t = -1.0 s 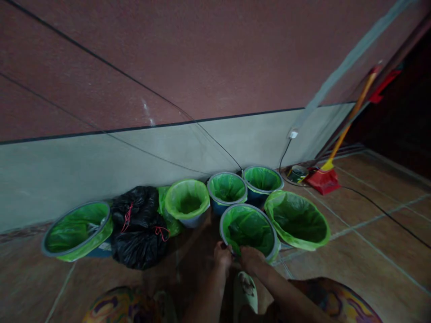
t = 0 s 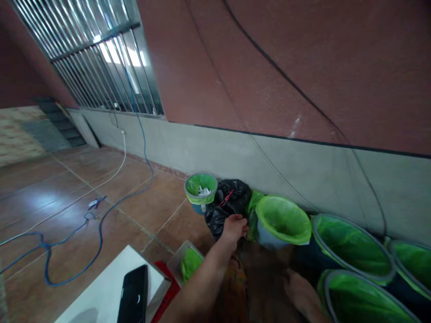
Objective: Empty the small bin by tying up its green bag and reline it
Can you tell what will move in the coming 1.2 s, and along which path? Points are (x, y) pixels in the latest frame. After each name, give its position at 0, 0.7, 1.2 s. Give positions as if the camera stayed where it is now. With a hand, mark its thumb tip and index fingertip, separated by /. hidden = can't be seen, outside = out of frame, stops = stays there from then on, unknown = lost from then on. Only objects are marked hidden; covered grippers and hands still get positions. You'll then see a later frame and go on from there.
left hand: (247, 221)/(243, 217) (188, 197)/(190, 202) (194, 198)/(195, 201)
right hand: (287, 279)/(280, 277) (212, 196)/(212, 200) (208, 196)/(208, 197)

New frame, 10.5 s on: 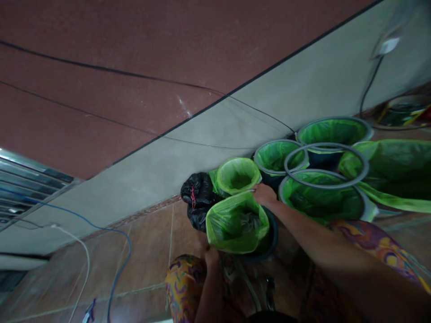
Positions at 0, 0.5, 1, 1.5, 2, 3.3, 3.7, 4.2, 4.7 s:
green drawstring bag with paper trash: (237, 224) (238, 224) (242, 223) (240, 230) (240, 235) (246, 232) stops
right hand: (255, 193)/(253, 195) (247, 190)/(247, 192) (244, 178)/(243, 181) (229, 217)/(227, 215) (237, 229)/(242, 234) (226, 202)/(224, 203) (225, 206)/(221, 208) (247, 218)/(237, 219) (249, 225)/(253, 231)

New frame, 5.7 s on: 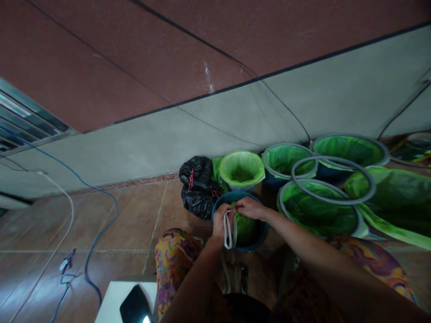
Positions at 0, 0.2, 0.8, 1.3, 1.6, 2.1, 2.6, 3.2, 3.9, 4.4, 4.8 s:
left hand: (233, 212)/(235, 214) (233, 214)/(236, 214) (234, 213)/(238, 213) (236, 213)/(238, 217) (238, 214)/(240, 220) (237, 209)/(241, 213) (238, 214)/(238, 220) (232, 203)/(231, 210) (239, 209)/(239, 209) (236, 213)/(236, 212) (234, 211)/(236, 209)
right hand: (237, 211)/(236, 215) (236, 207)/(234, 209) (238, 209)/(237, 213) (238, 213)/(245, 217) (245, 208)/(245, 207) (251, 195)/(249, 194) (248, 190)/(244, 189) (245, 192)/(244, 192) (235, 206)/(238, 213) (241, 211)/(241, 216) (238, 210)/(236, 216)

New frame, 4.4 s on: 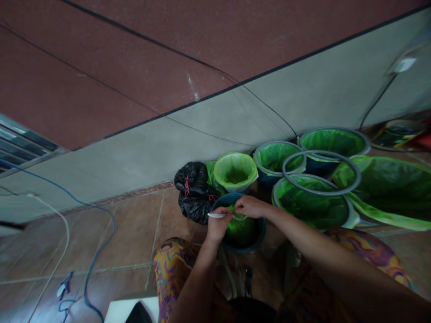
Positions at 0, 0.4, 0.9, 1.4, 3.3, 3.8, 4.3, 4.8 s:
green drawstring bag with paper trash: (240, 226) (241, 227) (240, 229) (240, 227) (207, 220) (160, 217) (171, 223) (174, 221)
left hand: (232, 215)/(232, 215) (230, 214)/(232, 212) (230, 216)/(231, 217) (231, 215)/(232, 222) (204, 191)/(205, 182) (147, 201)/(148, 191) (172, 221)/(173, 212) (182, 221)/(182, 215)

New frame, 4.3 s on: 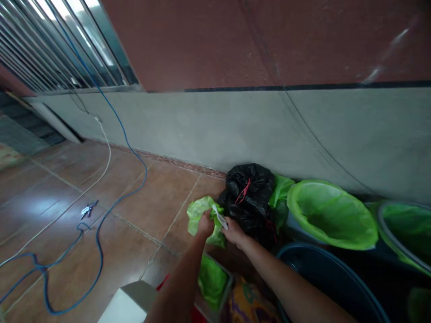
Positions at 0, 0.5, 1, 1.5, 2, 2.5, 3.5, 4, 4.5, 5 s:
empty green bin liner: (212, 282) (212, 282) (212, 282) (216, 275) (212, 271) (208, 268) outside hidden hidden outside
left hand: (210, 220)/(213, 209) (216, 223)/(216, 214) (225, 213)/(215, 203) (222, 285)/(212, 273) unknown

